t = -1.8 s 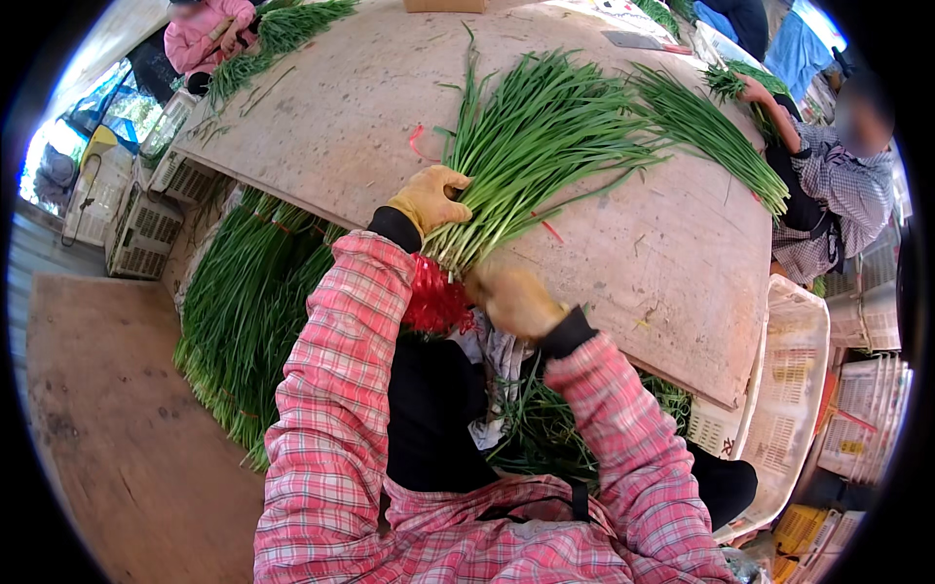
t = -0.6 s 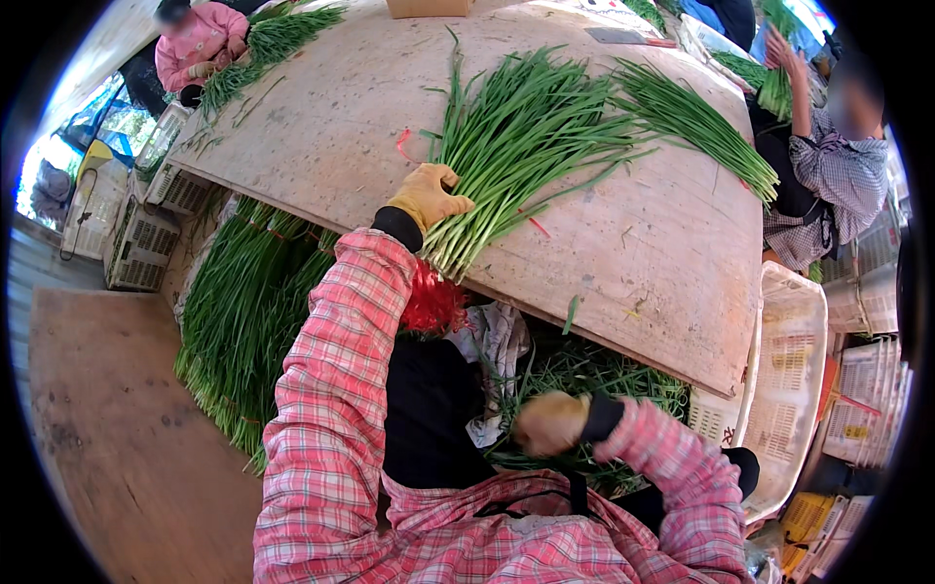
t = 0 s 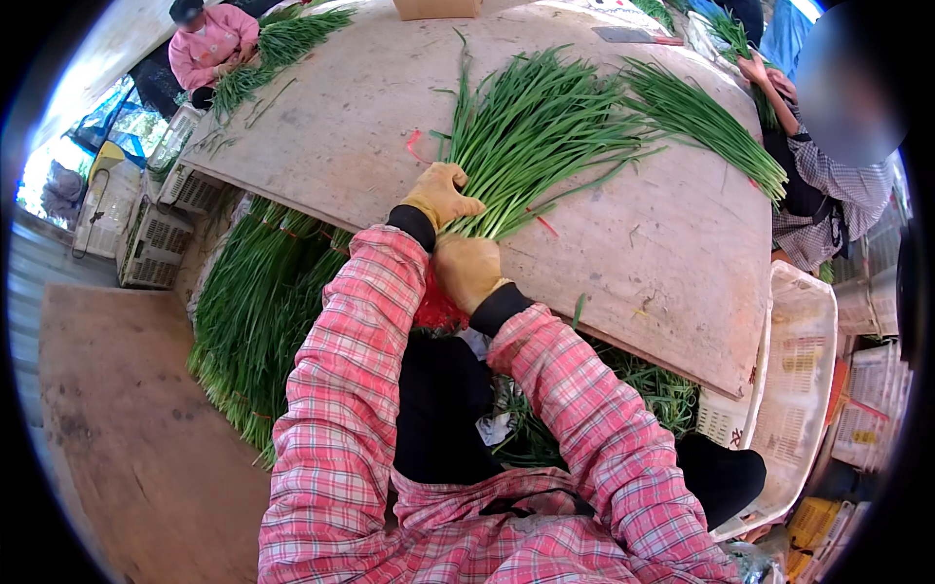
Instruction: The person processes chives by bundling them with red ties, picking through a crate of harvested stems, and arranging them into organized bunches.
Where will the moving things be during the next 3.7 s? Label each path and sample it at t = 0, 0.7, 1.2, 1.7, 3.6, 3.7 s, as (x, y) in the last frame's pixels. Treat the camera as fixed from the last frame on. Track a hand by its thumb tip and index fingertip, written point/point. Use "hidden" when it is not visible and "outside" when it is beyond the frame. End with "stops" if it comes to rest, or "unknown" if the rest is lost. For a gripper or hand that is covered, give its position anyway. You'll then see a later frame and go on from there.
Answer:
left hand: (479, 209)/(459, 184) (482, 208)/(464, 184) (475, 209)/(455, 189) (488, 230)/(484, 159) (500, 230)/(500, 172) (500, 230)/(501, 173)
right hand: (442, 255)/(445, 255) (473, 275)/(480, 262) (454, 300)/(450, 285) (495, 296)/(500, 283) (611, 217)/(614, 214) (582, 234)/(588, 230)

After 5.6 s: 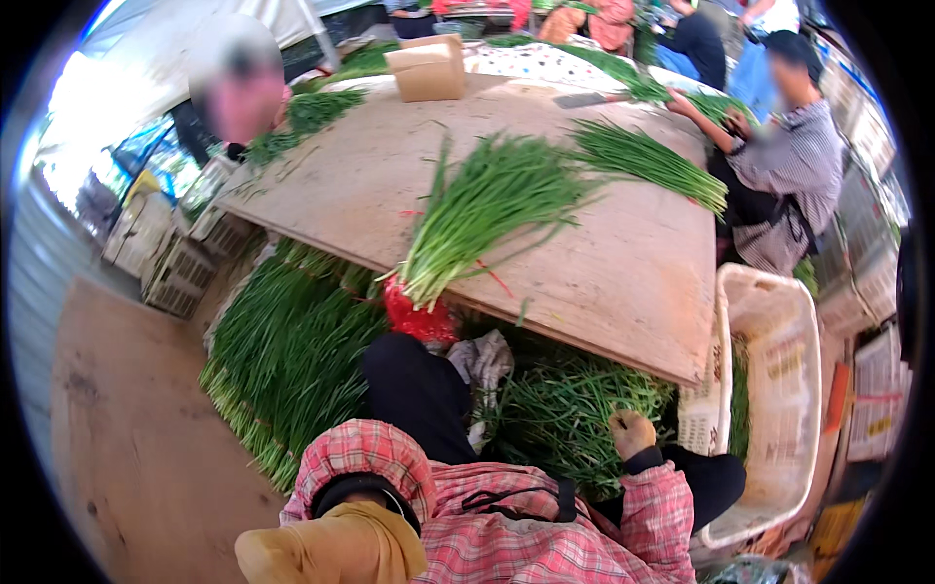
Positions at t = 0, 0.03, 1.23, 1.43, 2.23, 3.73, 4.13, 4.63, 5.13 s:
left hand: outside outside outside outside (464, 299)/(454, 249) (470, 272)/(448, 229) (491, 319)/(497, 291) (548, 411)/(555, 394) (570, 440)/(579, 425)
right hand: (615, 421)/(614, 421) (613, 421)/(613, 420) (606, 430)/(607, 428) (604, 431)/(605, 429) (581, 414)/(586, 414) (592, 322)/(590, 317) (747, 452)/(739, 459) (715, 487)/(722, 479) (745, 488)/(747, 484)

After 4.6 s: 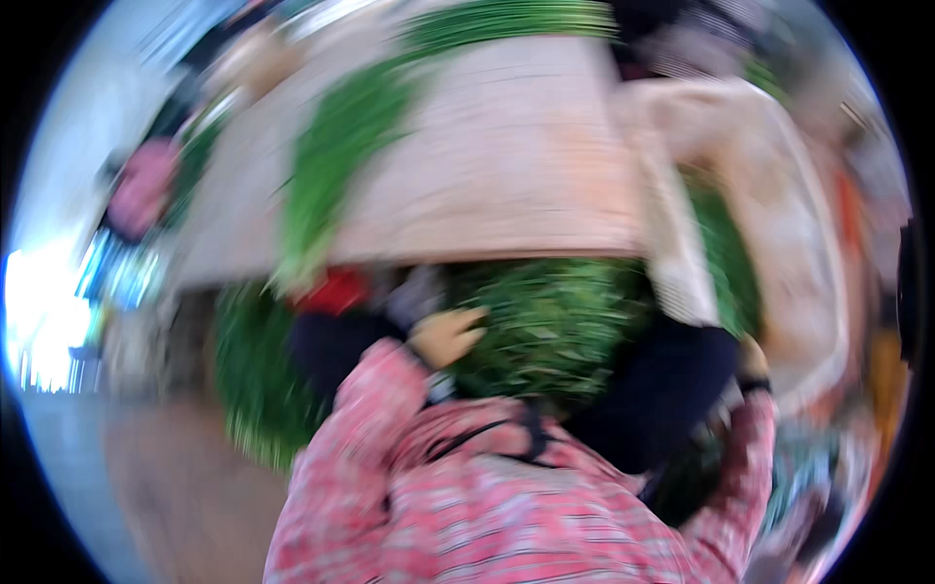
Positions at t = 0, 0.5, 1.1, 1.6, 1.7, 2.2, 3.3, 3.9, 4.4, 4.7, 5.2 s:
left hand: (477, 334)/(480, 312) (489, 368)/(497, 346) (415, 452)/(425, 440) (458, 373)/(470, 358) (482, 357)/(493, 343) (299, 343)/(304, 345) (698, 321)/(692, 316) (372, 528)/(366, 533) (316, 419)/(318, 417) (515, 233)/(521, 241) (707, 263)/(707, 266)
right hand: (729, 350)/(735, 337) (766, 344)/(767, 337) (750, 363)/(744, 360) (728, 348)/(740, 343) (718, 343)/(734, 337) (719, 332)/(739, 314) (634, 277)/(652, 244) (679, 306)/(702, 280) (705, 353)/(736, 339) (696, 346)/(720, 333) (700, 336)/(719, 324)

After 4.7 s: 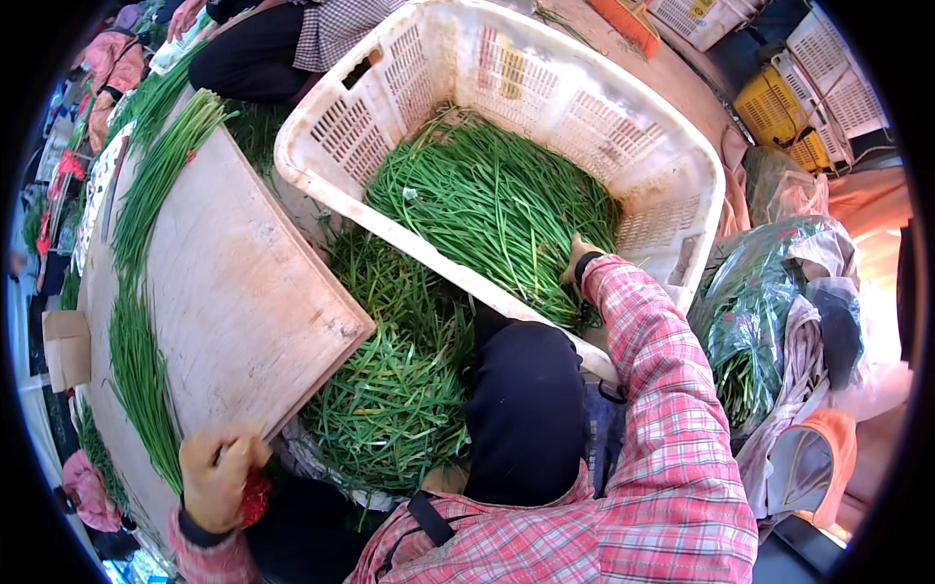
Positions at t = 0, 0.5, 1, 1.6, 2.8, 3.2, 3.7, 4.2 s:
single chive stalk with forked leaves: hidden hidden hidden (502, 224) (297, 393) (257, 424) (133, 453) hidden
left hand: (248, 440)/(261, 437) (459, 263)/(472, 252) (422, 263)/(440, 250) (398, 312)/(416, 297) (299, 416)/(314, 390) (263, 432)/(265, 401) (131, 457)/(127, 428) (190, 485)/(182, 471)
right hand: (562, 279)/(579, 243) (557, 272)/(571, 237) (539, 308)/(565, 240) (513, 230)/(513, 227) (376, 446)/(370, 437) (339, 472)/(336, 441) (394, 458)/(398, 458) (423, 432)/(421, 430)

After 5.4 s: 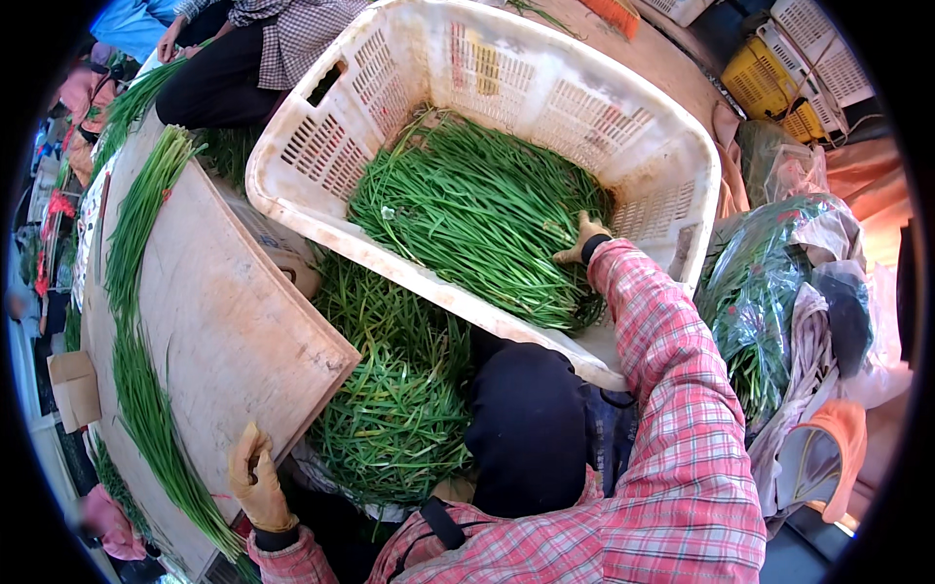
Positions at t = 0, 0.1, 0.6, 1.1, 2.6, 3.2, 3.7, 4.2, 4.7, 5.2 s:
thick bunch of untrimmed leafy chives: (504, 197) (503, 206) (518, 194) (467, 195) (410, 176) (193, 424) (208, 424) stops
single chive stalk: hidden hidden hidden hidden hidden hidden hidden hidden (369, 475) (388, 509)
left hand: (263, 455)/(251, 430) (263, 459)/(251, 434) (290, 429)/(279, 399) (509, 206)/(479, 242) (312, 141)/(409, 140) (229, 449)/(239, 432) (249, 487)/(261, 462) (306, 485)/(310, 468) (313, 487)/(316, 479) (371, 531)/(373, 521)
right hand: (556, 262)/(582, 216) (552, 275)/(576, 233) (564, 252)/(564, 226) (509, 269)/(515, 238) (431, 175)/(418, 185) (273, 463)/(267, 428) (366, 434)/(366, 439) (361, 470)/(381, 466) (417, 451)/(419, 444) (437, 540)/(431, 536)

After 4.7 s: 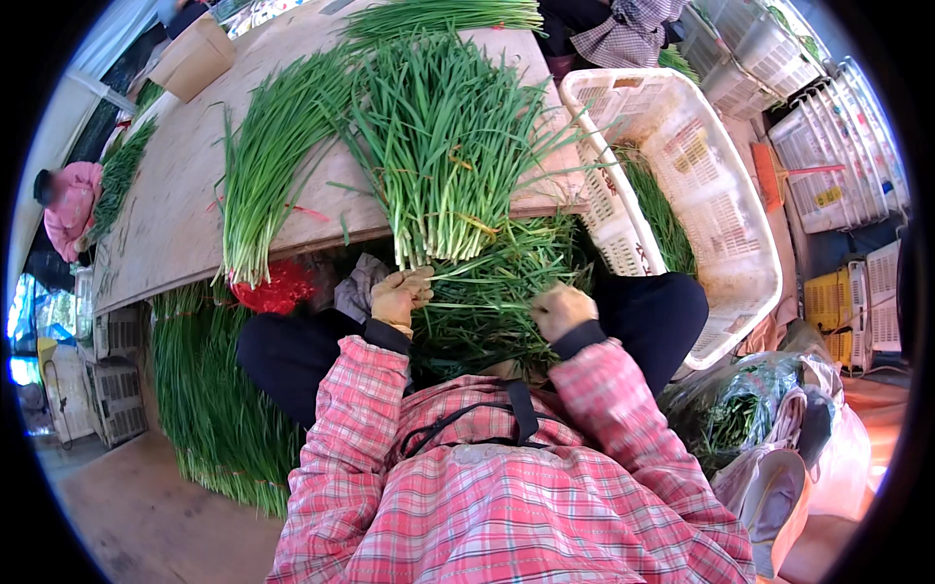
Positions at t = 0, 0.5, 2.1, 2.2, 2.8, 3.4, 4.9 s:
single chive stalk: (479, 305) (531, 316) (432, 303) (429, 301) (431, 290) (422, 281) (457, 290)
left hand: (413, 280)/(424, 276) (432, 353)/(436, 348) (433, 317)/(444, 314) (431, 318)/(444, 315) (417, 298)/(421, 245) (401, 267)/(415, 275) (451, 285)/(451, 285)
right hand: (537, 314)/(540, 311) (605, 334)/(605, 326) (438, 280)/(440, 277) (441, 274)/(442, 270) (430, 280)/(429, 269) (441, 292)/(443, 283) (460, 285)/(467, 269)

